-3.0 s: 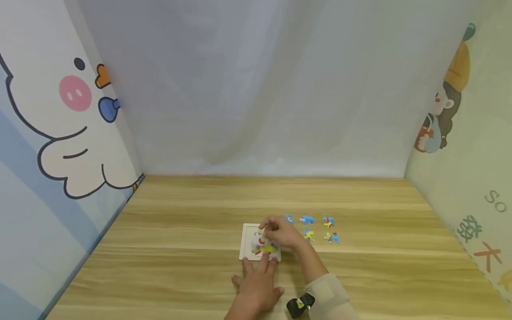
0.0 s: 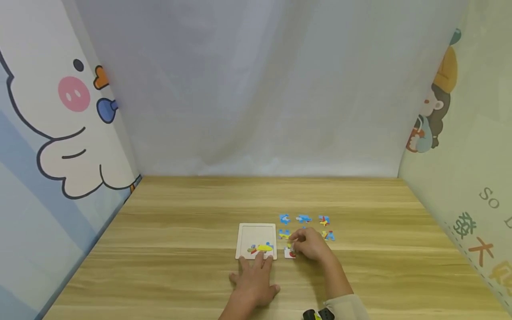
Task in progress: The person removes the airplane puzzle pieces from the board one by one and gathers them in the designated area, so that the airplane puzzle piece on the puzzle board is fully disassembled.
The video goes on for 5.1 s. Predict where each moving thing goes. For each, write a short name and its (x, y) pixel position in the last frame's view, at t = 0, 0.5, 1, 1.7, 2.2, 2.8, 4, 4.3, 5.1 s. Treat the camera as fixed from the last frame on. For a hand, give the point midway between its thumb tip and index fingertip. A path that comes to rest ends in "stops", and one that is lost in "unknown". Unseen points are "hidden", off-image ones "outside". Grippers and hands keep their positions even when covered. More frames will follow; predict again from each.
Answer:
puzzle piece with red and yellow stripe: (256, 249) (256, 249) (256, 249) (256, 249) (256, 250) (256, 250) (276, 244) (287, 245) (309, 250)
right hand: (287, 239) (284, 229) (271, 225) (252, 235) (251, 240) (253, 242) (273, 234) (283, 235) (303, 239)

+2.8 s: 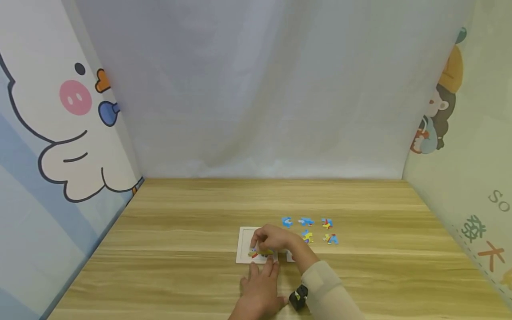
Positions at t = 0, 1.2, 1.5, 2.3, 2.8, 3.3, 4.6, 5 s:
puzzle piece with red and yellow stripe: (256, 253) (276, 247) (287, 248) (309, 253) (311, 254) (311, 256) hidden hidden
right hand: (253, 244) (274, 237) (283, 237) (303, 242) (309, 244) (309, 245) (286, 240) (273, 239)

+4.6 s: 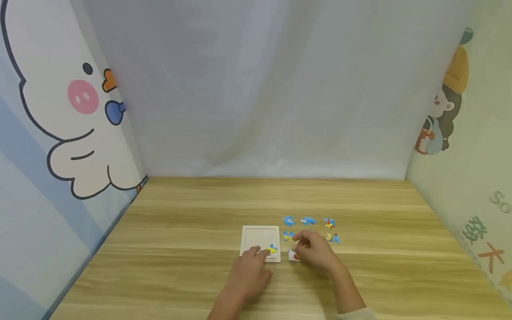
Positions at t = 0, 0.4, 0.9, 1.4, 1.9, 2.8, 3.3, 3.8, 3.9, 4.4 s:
yellow, blue and white puzzle piece: (273, 252) (273, 252) (272, 251) (272, 252) (271, 251) (281, 247) (294, 251) (310, 248) (313, 248) hidden
left hand: (265, 254) (255, 248) (255, 250) unknown
right hand: (288, 239) (275, 238) (269, 242) (268, 247) (270, 243) (278, 238) (291, 241) (305, 238) (307, 238) unknown

